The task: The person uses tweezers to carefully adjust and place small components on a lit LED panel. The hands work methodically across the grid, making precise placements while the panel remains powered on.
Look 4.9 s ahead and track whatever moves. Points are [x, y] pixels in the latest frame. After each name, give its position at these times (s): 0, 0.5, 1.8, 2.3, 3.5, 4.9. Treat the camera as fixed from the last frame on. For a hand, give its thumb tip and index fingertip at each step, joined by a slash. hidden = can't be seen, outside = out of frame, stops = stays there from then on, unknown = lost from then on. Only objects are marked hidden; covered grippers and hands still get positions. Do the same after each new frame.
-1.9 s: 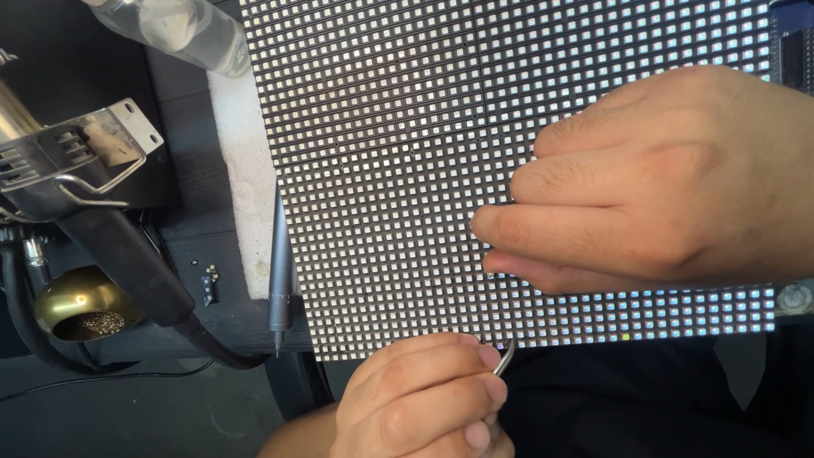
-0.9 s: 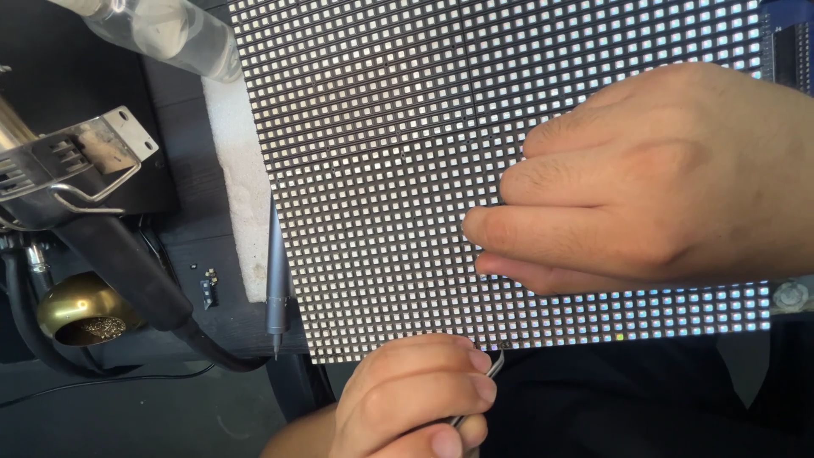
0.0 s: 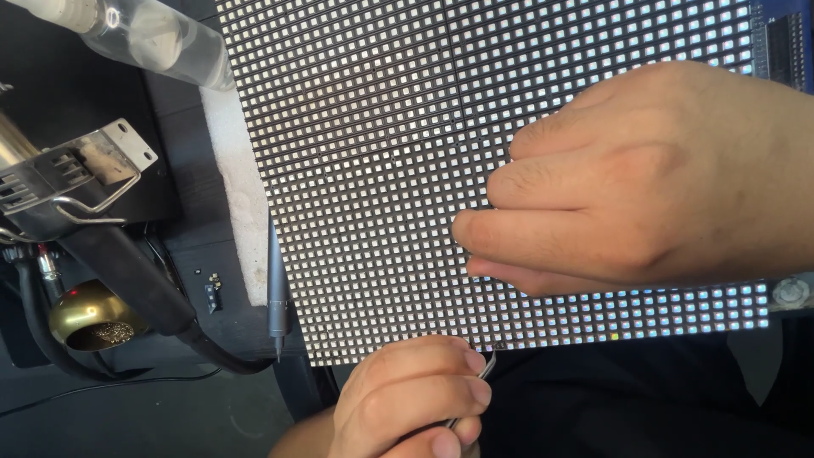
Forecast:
right hand: [468, 254]/[533, 233] [471, 252]/[535, 232] [469, 262]/[498, 228] [469, 266]/[493, 227] [469, 268]/[481, 223] [466, 265]/[478, 221]

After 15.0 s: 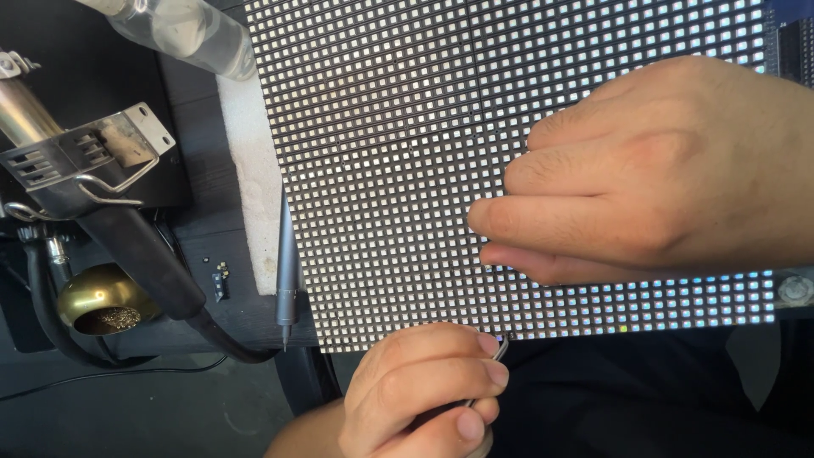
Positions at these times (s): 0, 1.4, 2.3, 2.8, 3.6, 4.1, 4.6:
curved metal tweezers: [499, 355] [499, 358] [500, 357] [501, 353] [508, 355] [489, 360] [452, 390]
left hand: [478, 414]/[479, 416] [475, 412]/[476, 418] [481, 410]/[482, 417] [478, 409]/[485, 412] [488, 409]/[488, 415] [461, 412]/[459, 418] [441, 440]/[442, 420]
right hand: [486, 255]/[503, 213] [486, 254]/[508, 212] [488, 255]/[501, 213] [486, 255]/[503, 213] [488, 255]/[501, 213] [486, 257]/[492, 211] [477, 250]/[484, 204]

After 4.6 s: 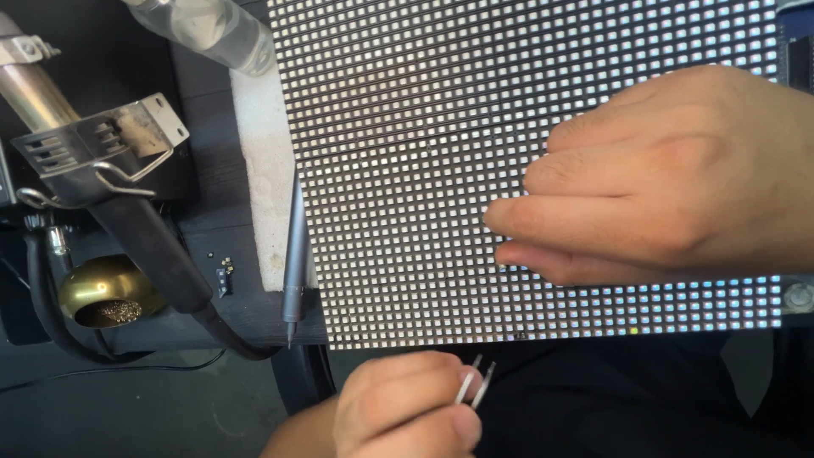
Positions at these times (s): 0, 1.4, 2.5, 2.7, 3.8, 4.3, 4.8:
curved metal tweezers: [473, 388] [446, 371] [465, 364] stops
left hand: [463, 436]/[463, 417] [463, 402]/[444, 412] [468, 401]/[467, 391] [471, 396]/[471, 386] [474, 398]/[474, 388] [474, 396]/[468, 386] [466, 396]/[471, 388]
right hand: [503, 251]/[509, 207] [461, 269]/[469, 224] [469, 269]/[476, 225] [469, 267]/[476, 223] [471, 266]/[479, 222] [466, 272]/[474, 223] [463, 267]/[471, 223]

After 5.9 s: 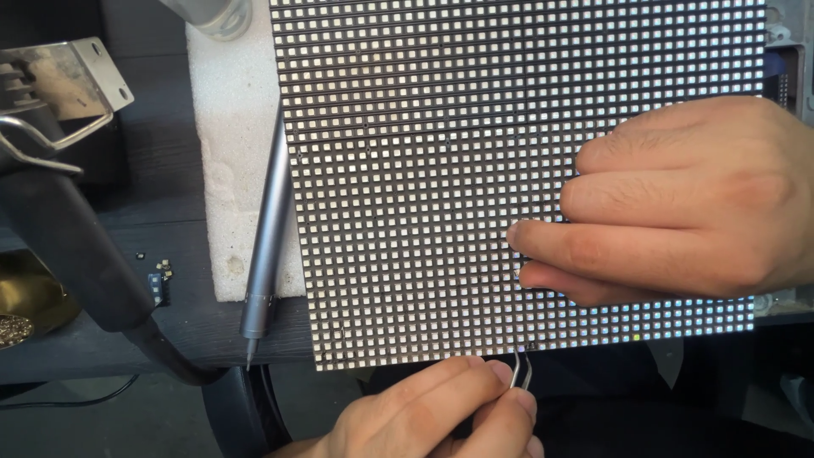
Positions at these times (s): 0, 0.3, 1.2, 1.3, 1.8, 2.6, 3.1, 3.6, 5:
curved metal tweezers: [520, 378] [524, 379] [533, 375] [536, 387] [539, 379] [554, 369] [565, 370] [556, 373] [580, 367]
left hand: [533, 416]/[527, 393] [536, 418]/[532, 401] [541, 417]/[545, 399] [544, 394]/[548, 410] [548, 412]/[555, 402] [570, 414]/[567, 390] [585, 425]/[576, 392] [569, 404]/[578, 400] [588, 424]/[594, 399]
right hand: [520, 273]/[525, 226] [525, 271]/[536, 224] [545, 265]/[563, 222] [548, 266]/[563, 219] [569, 255]/[588, 229] [584, 249]/[615, 230] [588, 250]/[611, 230] [591, 244]/[613, 230] [583, 254]/[611, 233]

